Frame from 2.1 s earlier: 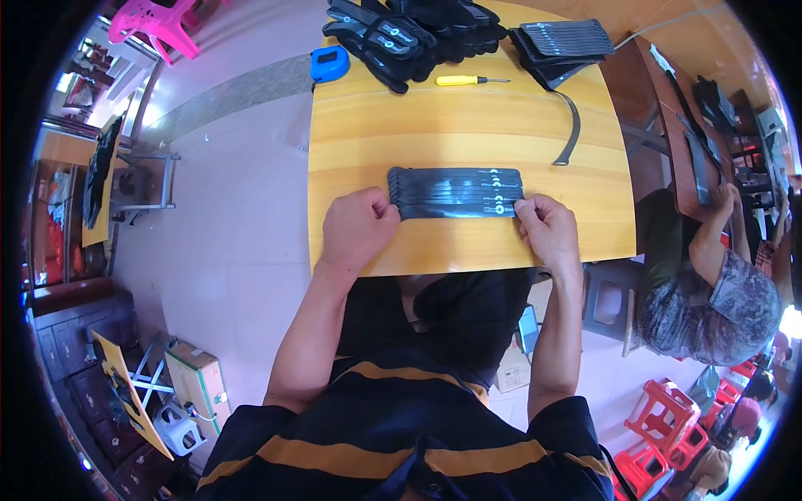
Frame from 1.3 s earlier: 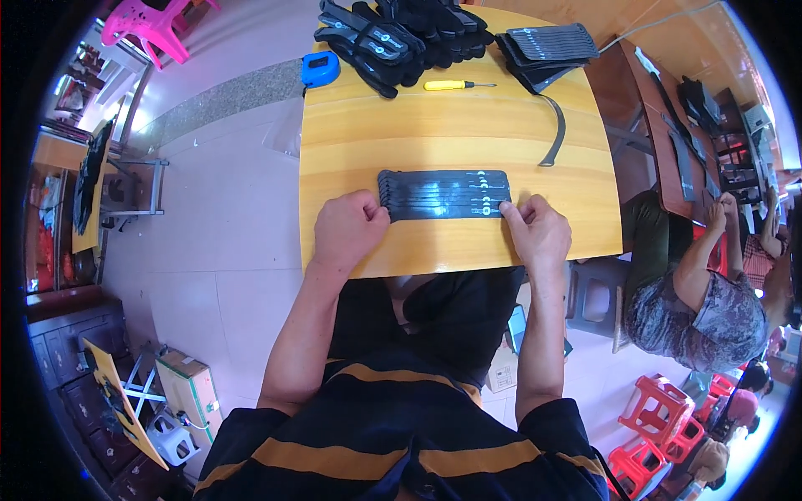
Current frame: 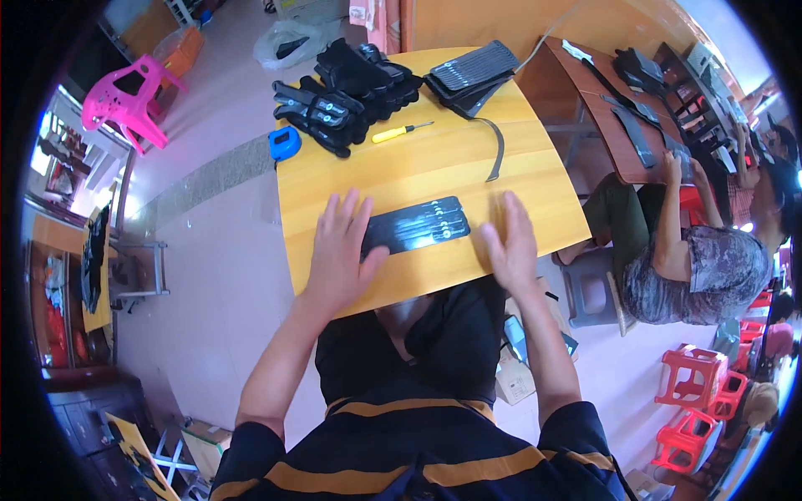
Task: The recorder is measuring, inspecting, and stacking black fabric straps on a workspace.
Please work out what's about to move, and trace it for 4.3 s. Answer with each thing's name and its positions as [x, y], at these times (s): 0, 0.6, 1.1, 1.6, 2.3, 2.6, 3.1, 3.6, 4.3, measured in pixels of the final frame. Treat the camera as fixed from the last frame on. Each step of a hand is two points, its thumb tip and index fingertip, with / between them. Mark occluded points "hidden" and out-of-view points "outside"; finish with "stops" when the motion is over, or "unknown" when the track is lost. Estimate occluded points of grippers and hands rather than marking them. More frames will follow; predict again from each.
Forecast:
single black fabric strap with logo: [500, 145] [496, 147] [479, 195] [499, 180] stops
stack of black strap panels: [471, 78] [485, 68] [476, 76] [461, 79] stops
left hand: [380, 253]/[368, 203] [477, 102]/[475, 49] [465, 113]/[460, 59] [451, 76]/[448, 53] [462, 84]/[448, 49] [464, 86]/[448, 58] [459, 76]/[447, 58] [461, 81]/[449, 57] [456, 73]/[448, 57]
right hand: [482, 227]/[510, 194] [490, 165]/[496, 172] [492, 211]/[493, 217] [499, 220]/[504, 222] stops

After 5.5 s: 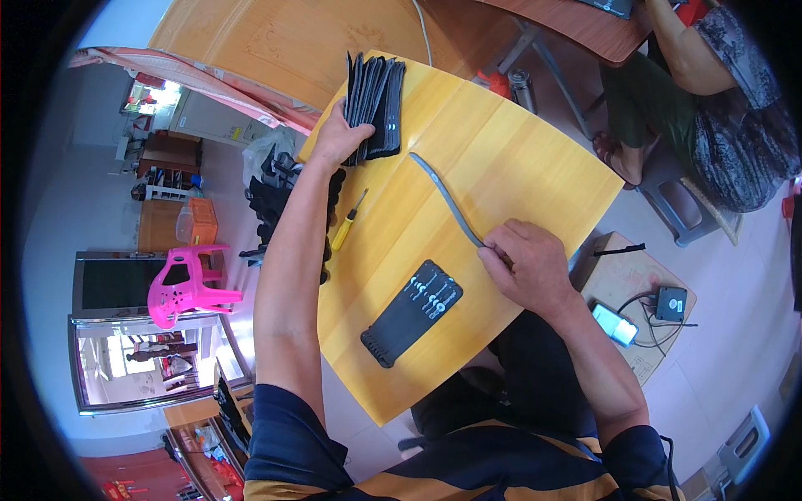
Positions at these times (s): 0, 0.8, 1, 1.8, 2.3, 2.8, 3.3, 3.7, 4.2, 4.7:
single black fabric strap with logo: hidden [449, 219] [449, 218] [452, 214] [457, 208] [450, 217] [447, 218] [455, 204] [456, 194] [394, 379]
left hand: [372, 128]/[341, 100] [394, 122]/[351, 99] [389, 125]/[347, 99] [405, 129]/[347, 94] [390, 127]/[347, 100] [388, 123]/[362, 104] [388, 124]/[349, 99] [391, 126]/[349, 97] [382, 239]/[373, 210] [410, 400]/[393, 383]

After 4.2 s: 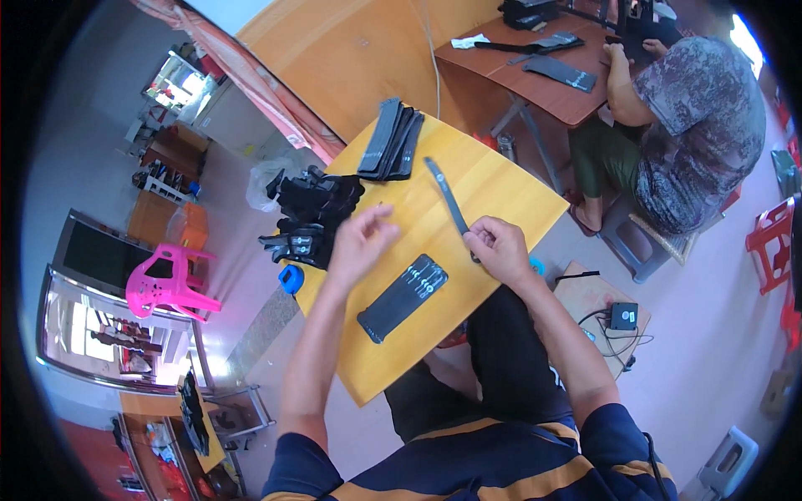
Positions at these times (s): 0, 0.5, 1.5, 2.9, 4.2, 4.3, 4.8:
single black fabric strap with logo: [451, 205] [391, 334] [414, 357] [417, 311] [409, 358] [405, 352] [409, 333]
left hand: [394, 230]/[390, 211] [399, 361]/[391, 333] [379, 377]/[387, 366] [380, 342]/[374, 335] [394, 366]/[390, 371] [392, 365]/[387, 365] [388, 357]/[383, 353]
right hand: [467, 237]/[472, 237] [411, 352]/[413, 352] [461, 333]/[460, 333] [457, 269]/[456, 264] [426, 349]/[431, 351] [420, 340]/[425, 343] [428, 313]/[431, 311]

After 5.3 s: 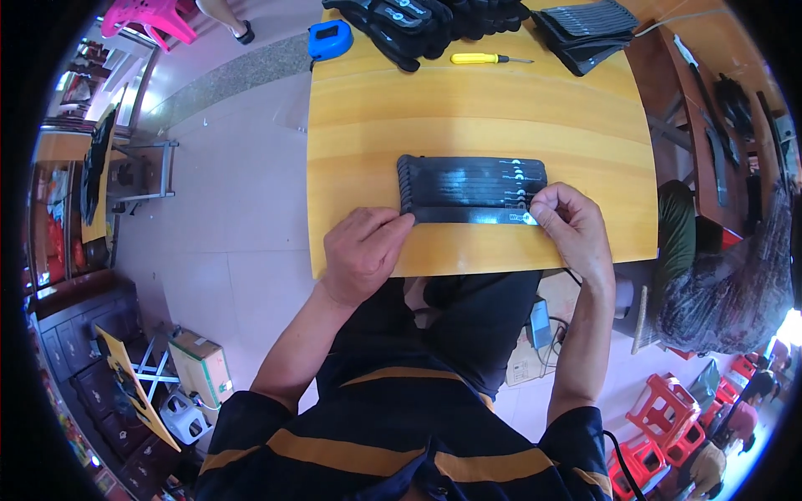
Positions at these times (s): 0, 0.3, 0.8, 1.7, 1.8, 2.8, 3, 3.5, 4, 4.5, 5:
right hand: [532, 208]/[536, 212] [530, 206]/[534, 210] [530, 204]/[534, 210] [531, 203]/[535, 211] [531, 203]/[535, 211] [535, 200]/[550, 205] [539, 200]/[572, 183] [518, 214]/[522, 200] [546, 207]/[553, 206] stops

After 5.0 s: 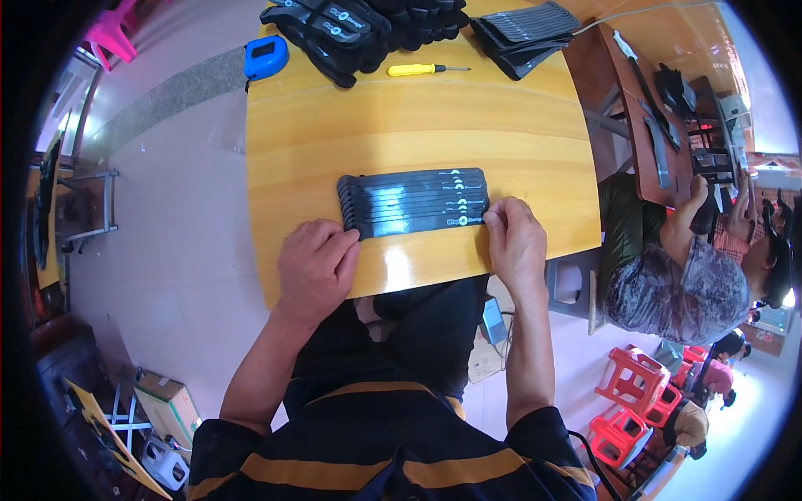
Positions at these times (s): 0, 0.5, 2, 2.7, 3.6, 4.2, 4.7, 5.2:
left hand: [353, 245]/[354, 237] [352, 246]/[353, 239] [432, 198]/[408, 133] [436, 197]/[400, 132] [426, 197]/[394, 134] [423, 205]/[401, 138] [448, 188]/[428, 125] [302, 115]/[268, 72]
right hand: [491, 214]/[497, 214] [498, 213]/[504, 210] [361, 196]/[373, 140] [456, 167]/[488, 133] [402, 180]/[436, 134] [439, 173]/[471, 136] [436, 162]/[467, 130] [450, 167]/[484, 137]

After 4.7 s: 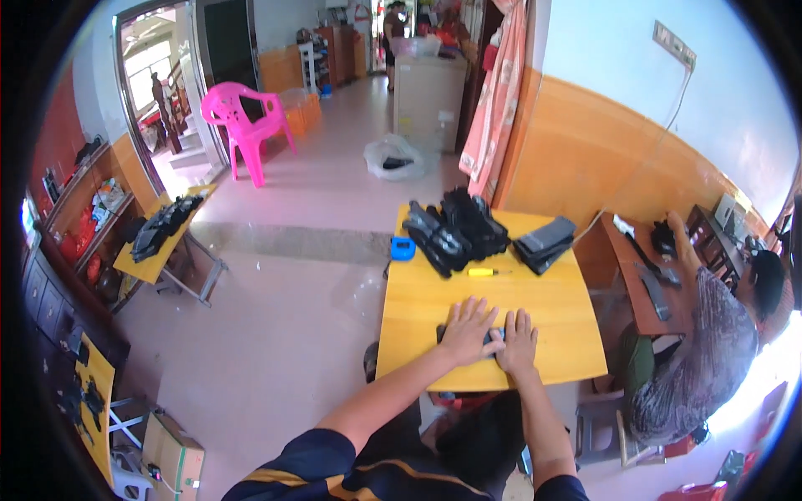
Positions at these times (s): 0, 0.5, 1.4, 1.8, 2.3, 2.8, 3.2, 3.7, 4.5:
blue tape measure: [401, 248] [401, 248] [414, 348] [435, 404] [433, 429] [434, 425] [435, 421] [438, 419] [446, 424]
left hand: [500, 344]/[490, 307] [419, 289]/[403, 257] [414, 368]/[417, 335] [441, 431]/[443, 387] [441, 432]/[441, 413] [422, 406]/[447, 406] [423, 404]/[448, 404] [429, 403]/[451, 403] unknown
right hand: [493, 332]/[514, 312] [502, 334]/[524, 316] [455, 348]/[449, 344] [449, 383]/[445, 390] [470, 330]/[469, 338] [459, 332]/[453, 326] [459, 328]/[454, 325] stops

